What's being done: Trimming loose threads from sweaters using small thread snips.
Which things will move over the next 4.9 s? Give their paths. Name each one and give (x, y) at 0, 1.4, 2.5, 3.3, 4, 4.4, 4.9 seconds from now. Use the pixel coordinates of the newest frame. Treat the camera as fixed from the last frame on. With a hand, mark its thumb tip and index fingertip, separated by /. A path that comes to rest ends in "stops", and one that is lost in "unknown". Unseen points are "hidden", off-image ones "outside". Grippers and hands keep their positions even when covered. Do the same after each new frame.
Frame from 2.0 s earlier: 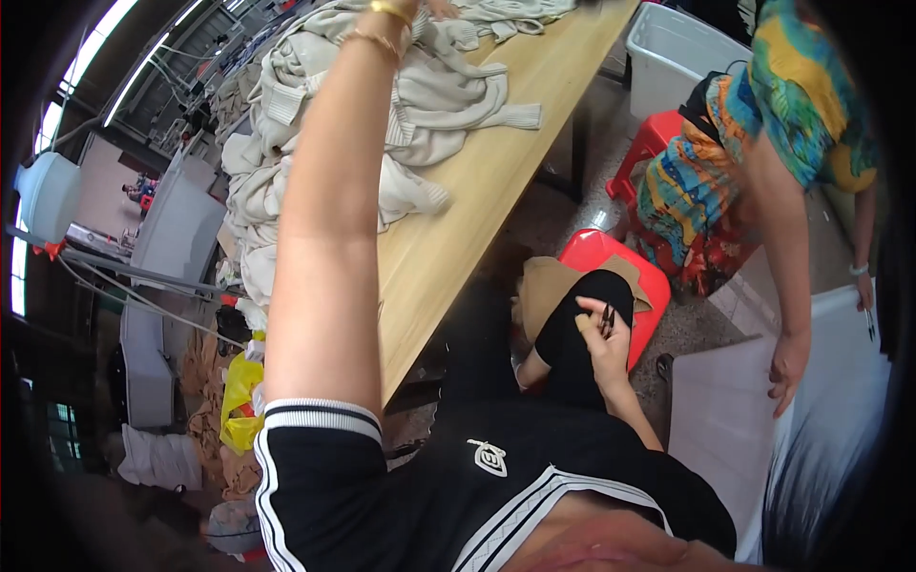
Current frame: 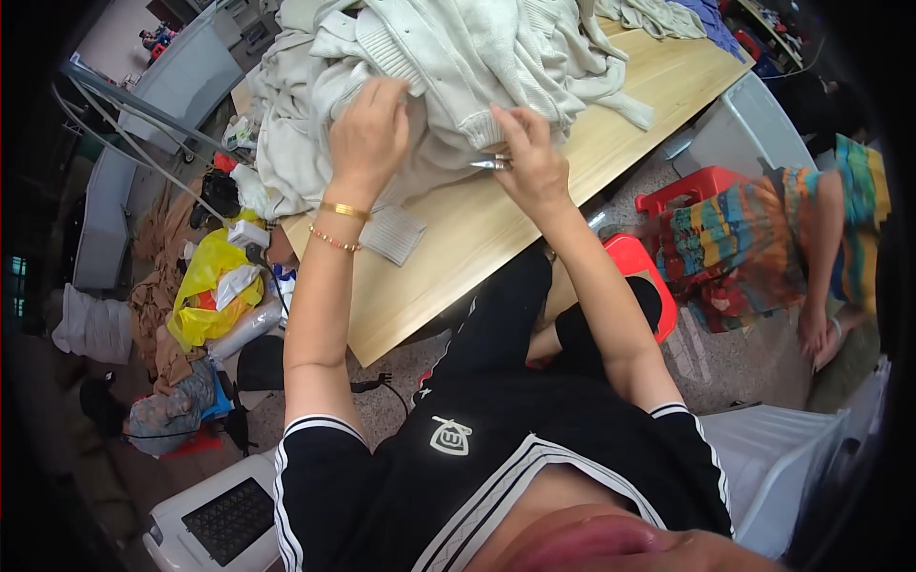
small metal thread snips: (494, 163) (602, 330) (500, 341) (499, 331) (434, 333) (433, 332) (427, 340)
cream knit sweater with buttons: (437, 93) (453, 300) (437, 317) (430, 321) (415, 316) (415, 316) (435, 288)
left hand: (396, 113)/(408, 83) (334, 312)/(340, 301) (448, 334)/(463, 330) (441, 341)/(458, 335) (407, 342)/(426, 337) (408, 342)/(427, 335) (382, 342)/(406, 322)
right hand: (501, 152)/(495, 110) (597, 336)/(583, 327) (498, 352)/(492, 329) (498, 343)/(491, 320) (444, 343)/(426, 320) (443, 342)/(425, 321) (437, 355)/(415, 329)

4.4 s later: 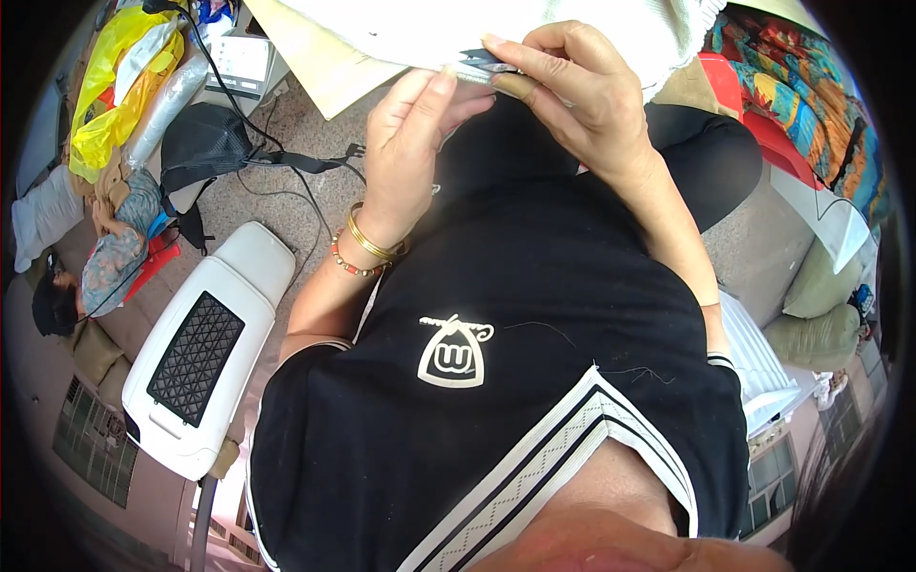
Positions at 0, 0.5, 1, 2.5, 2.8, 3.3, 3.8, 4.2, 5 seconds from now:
small metal thread snips: (494, 63) (488, 74) (425, 13) (439, 31) outside (302, 18) (699, 83) (667, 108) (604, 102)
cream knit sweater with buttons: (458, 29) outside outside outside outside (488, 43) (513, 32) (494, 3) outside
left hand: (437, 73)/(473, 67) (381, 70)/(434, 38) (374, 53)/(407, 28) (290, 31)/(333, 3) (295, 34)/outside (272, 59)/(301, 35) (320, 49)/(292, 4) (571, 104)/(611, 64) (566, 94)/(589, 67)
right hand: (504, 85)/(485, 38) (498, 106)/(471, 47) (454, 33)/outside (456, 63)/(387, 24) outside (322, 14)/outside (684, 87)/(689, 46) (654, 119)/(668, 89) (598, 114)/(613, 88)

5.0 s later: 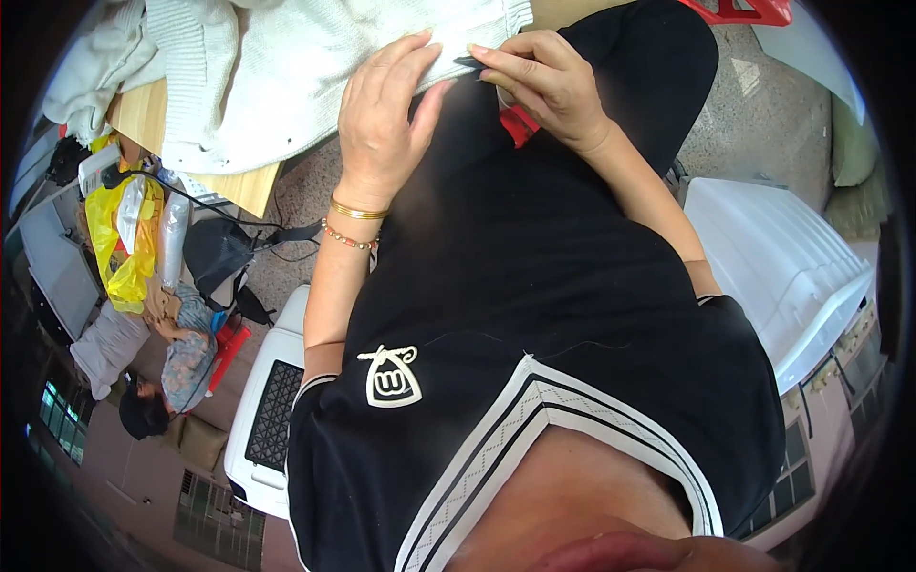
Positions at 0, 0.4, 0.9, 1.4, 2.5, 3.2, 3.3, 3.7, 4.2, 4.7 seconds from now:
small metal thread snips: (479, 66) (534, 38) outside (563, 3) (525, 53) (476, 53) (485, 52) (506, 34) (496, 51) (485, 52)
cream knit sweater with buttons: (293, 71) (292, 38) (322, 60) (313, 57) (294, 81) (293, 68) (292, 68) (294, 73) (293, 91) (290, 95)
left hand: (441, 82)/(435, 47) (414, 51)/(410, 43) (347, 92)/(353, 95) (375, 78)/(374, 55) (465, 64)/(466, 51) (442, 53)/(436, 46) (427, 49)/(420, 29) (433, 47)/(435, 34) (436, 47)/(432, 42) (441, 38)/(437, 27)
right hand: (487, 78)/(473, 49) (515, 50)/(503, 7) (519, 24)/(498, 15) (533, 6)/(518, 2) (522, 70)/(514, 31) (488, 70)/(470, 32) (498, 73)/(483, 34) (504, 55)/(490, 9) (507, 69)/(479, 29) (521, 62)/(467, 27)

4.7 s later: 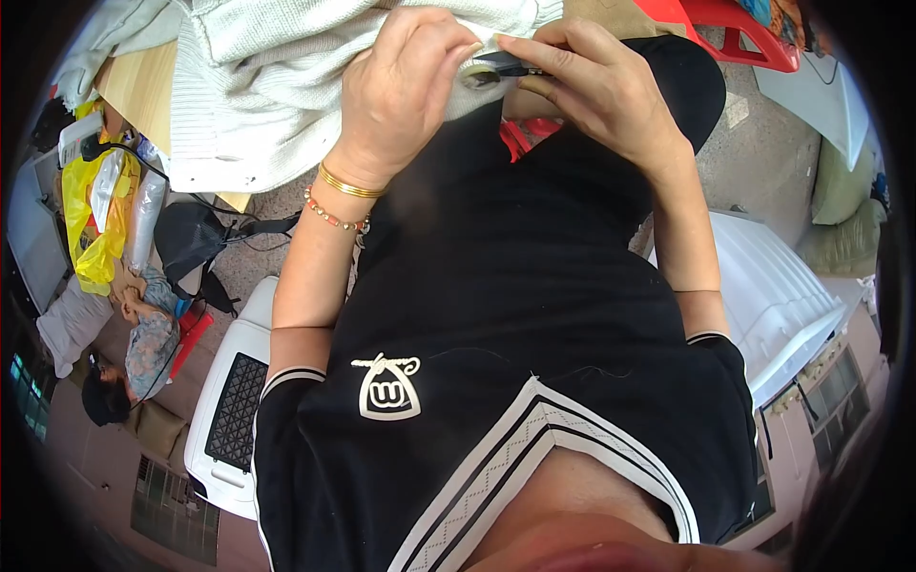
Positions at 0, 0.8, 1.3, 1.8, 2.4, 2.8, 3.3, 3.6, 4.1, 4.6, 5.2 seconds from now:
small metal thread snips: (507, 66) (538, 38) (556, 75) (654, 81) (565, 41) (578, 48) (488, 97) (489, 92) (492, 90) (483, 84) (503, 66)
cream knit sweater with buttons: (293, 79) (288, 97) (323, 76) (353, 61) (336, 61) (339, 58) (316, 78) (313, 72) (308, 77) (303, 85) (298, 82)
left hand: (464, 44)/(464, 32) (407, 47)/(417, 31) (368, 117)/(367, 87) (450, 114)/(443, 69) (390, 103)/(388, 71) (413, 90)/(415, 67) (412, 76)/(408, 73) (413, 77)/(414, 65) (437, 84)/(432, 72) (433, 78)/(432, 66) (431, 88)/(436, 71)
right hand: (539, 82)/(495, 37) (548, 57)/(532, 17) (542, 85)/(537, 58) (625, 96)/(630, 78) (546, 57)/(549, 6) (570, 61)/(574, 21) (500, 122)/(492, 81) (502, 117)/(494, 76) (503, 115)/(498, 75) (498, 107)/(489, 71) (510, 85)/(496, 46)

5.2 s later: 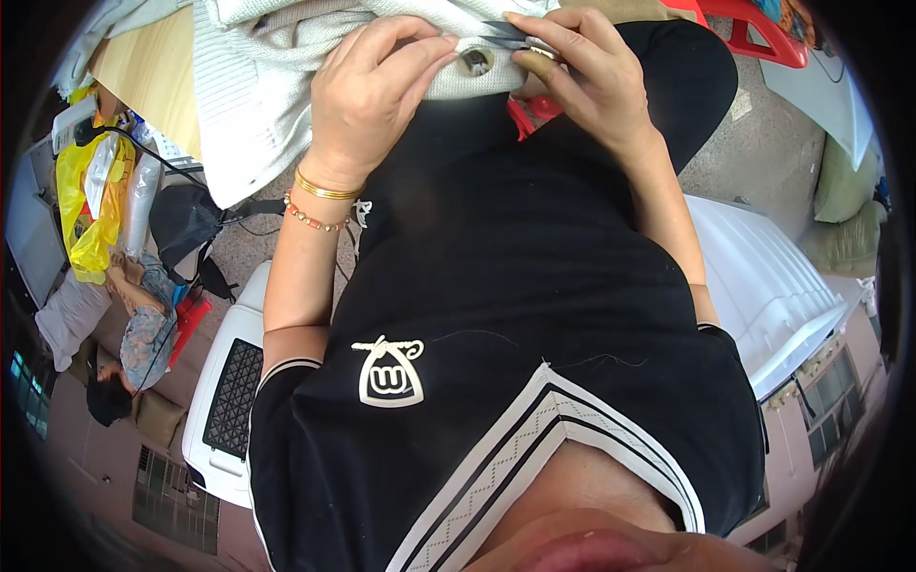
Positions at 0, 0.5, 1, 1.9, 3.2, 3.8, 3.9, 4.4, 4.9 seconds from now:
small metal thread snips: (518, 39) (492, 59) (477, 51) (517, 59) hidden (564, 41) (548, 41) (477, 44) (479, 45)
cream knit sweater with buttons: (301, 50) (298, 56) (290, 60) (297, 51) (426, 60) (427, 45) (418, 40) (396, 54) (412, 72)
left hand: (442, 58)/(448, 41) (433, 62)/(445, 44) (421, 67)/(432, 49) (425, 54)/(433, 39) (411, 80)/(428, 54) (432, 70)/(426, 43) (433, 66)/(431, 46) (419, 72)/(421, 58) (427, 82)/(426, 69)
right hand: (524, 59)/(511, 18) (511, 73)/(486, 29) (498, 72)/(487, 28) (496, 85)/(460, 58) (644, 21)/(657, 22) (560, 63)/(567, 3) (543, 68)/(538, 11) (493, 57)/(471, 5) (507, 65)/(478, 14)

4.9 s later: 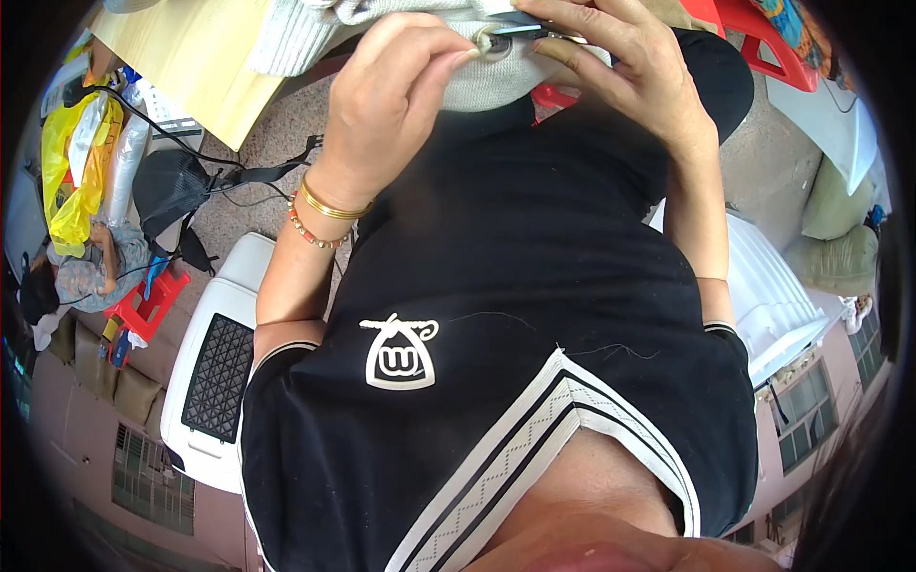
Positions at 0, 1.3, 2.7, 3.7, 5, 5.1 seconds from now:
small metal thread snips: (521, 26) (511, 40) (525, 60) (673, 56) (543, 92) (547, 93)
cream knit sweater with buttons: (444, 43) (448, 44) (430, 47) outside outside outside
left hand: (457, 56)/(460, 42) (454, 58)/(461, 44) (385, 59)/(398, 28) (547, 59)/(559, 27) (505, 51)/(523, 36) (502, 47)/(516, 34)
right hand: (546, 50)/outside (551, 61)/(518, 16) (522, 74)/(527, 35) (665, 71)/(668, 62) (543, 76)/(545, 58) (544, 76)/(546, 59)

